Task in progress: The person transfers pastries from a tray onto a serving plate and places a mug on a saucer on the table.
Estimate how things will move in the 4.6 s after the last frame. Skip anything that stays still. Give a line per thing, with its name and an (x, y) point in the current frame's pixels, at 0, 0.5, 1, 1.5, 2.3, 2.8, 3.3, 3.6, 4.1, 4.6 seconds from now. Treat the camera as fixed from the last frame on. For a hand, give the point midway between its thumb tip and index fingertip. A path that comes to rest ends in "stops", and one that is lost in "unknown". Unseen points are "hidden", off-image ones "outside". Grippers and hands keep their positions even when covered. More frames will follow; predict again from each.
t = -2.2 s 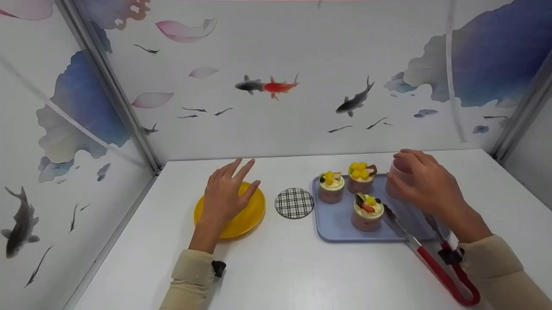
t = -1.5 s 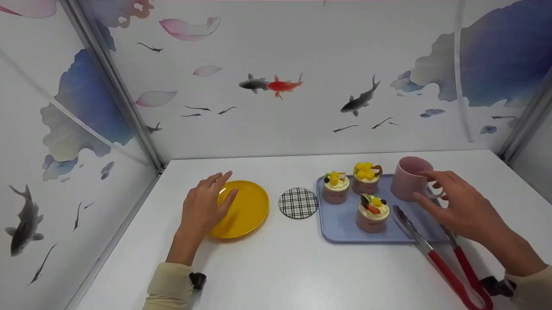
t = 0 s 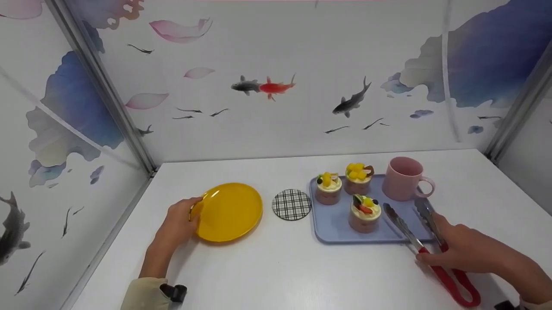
metal tongs with red handles: (431, 245) (431, 238) (423, 225) (416, 224) (406, 222) (402, 227) (400, 228) (399, 229) (398, 227) (397, 222)
cup pastry with mixed red, green and yellow fruit: (365, 214) (365, 214) (365, 214) (365, 214) (365, 214) (365, 214) (365, 213) (365, 213) (358, 211) (357, 203)
right hand: (424, 237) (426, 230) (418, 224) (411, 227) (401, 226) (403, 235) (402, 235) (401, 234) (400, 232) (401, 226)

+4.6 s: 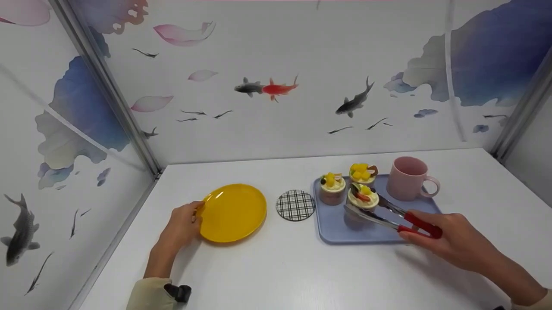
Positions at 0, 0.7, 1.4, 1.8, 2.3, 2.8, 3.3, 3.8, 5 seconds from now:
metal tongs with red handles: (402, 222) (398, 219) (387, 223) (384, 220) (385, 220) (386, 217) (381, 216) (373, 214) (339, 211)
cup pastry with mixed red, green and yellow fruit: (361, 203) (347, 207) (348, 209) (348, 207) (348, 206) (348, 202) (344, 199) (335, 198) (304, 194)
right hand: (405, 226) (402, 223) (389, 228) (386, 226) (386, 226) (386, 223) (383, 220) (376, 220) (341, 216)

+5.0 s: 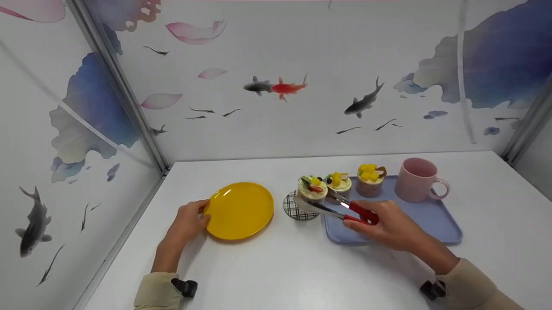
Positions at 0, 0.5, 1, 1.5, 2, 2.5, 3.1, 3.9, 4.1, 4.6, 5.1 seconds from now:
metal tongs with red handles: (347, 211) (332, 210) (320, 210) (309, 211) (298, 213) (292, 215) (291, 218) (292, 220) (290, 222) (275, 224) (279, 224)
cup pastry with mixed red, green and yellow fruit: (311, 194) (297, 194) (285, 195) (276, 195) (264, 201) (259, 204) (256, 208) (249, 210) (248, 210) (231, 211) (228, 211)
right hand: (349, 217) (334, 215) (321, 216) (311, 217) (300, 220) (293, 223) (293, 227) (296, 229) (293, 230) (278, 234) (283, 231)

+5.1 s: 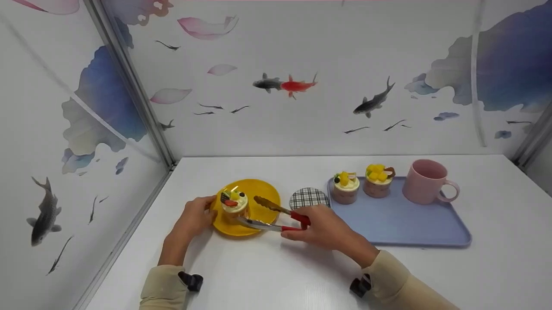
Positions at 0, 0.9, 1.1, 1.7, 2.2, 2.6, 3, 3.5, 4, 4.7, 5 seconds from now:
metal tongs with red handles: (285, 221) (319, 210) (326, 209) (348, 207) (360, 201) (364, 199) (369, 196) (372, 198) (371, 202) stops
right hand: (289, 229) (322, 215) (329, 214) (351, 214) (363, 207) (366, 204) (372, 204) (375, 205) (375, 208) stops

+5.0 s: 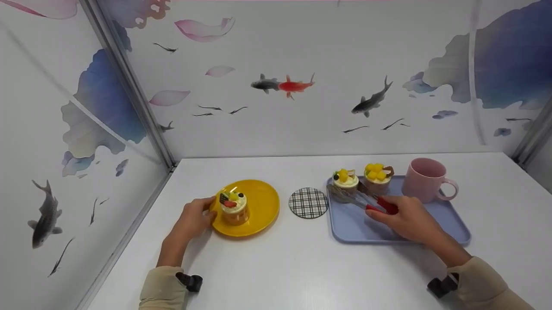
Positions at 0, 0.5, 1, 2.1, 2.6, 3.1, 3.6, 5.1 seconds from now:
metal tongs with red handles: (371, 203) (371, 203) (369, 202) (362, 201) (355, 199) (342, 199) (332, 202) (301, 207)
cup pastry with yellow fruit and a blueberry: (345, 185) (343, 185) (341, 184) (332, 182) (326, 180) (313, 181) (304, 184) (272, 190)
right hand: (374, 211) (374, 209) (373, 205) (366, 203) (359, 202) (344, 203) (335, 207) (301, 214)

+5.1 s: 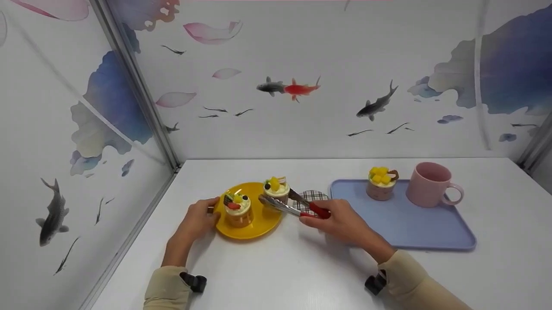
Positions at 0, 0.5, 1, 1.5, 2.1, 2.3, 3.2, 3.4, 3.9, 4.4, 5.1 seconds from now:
metal tongs with red handles: (305, 209) (297, 212) (301, 213) (305, 210) (310, 209) (315, 209) (344, 208) (351, 208) (370, 207) (389, 206) (407, 193)
cup pastry with yellow fruit and a blueberry: (276, 192) (269, 196) (261, 196) (248, 190) stops
right hand: (305, 216) (298, 220) (302, 222) (305, 219) (312, 217) (317, 215) (347, 214) (354, 214) (372, 213) (392, 213) (410, 202)

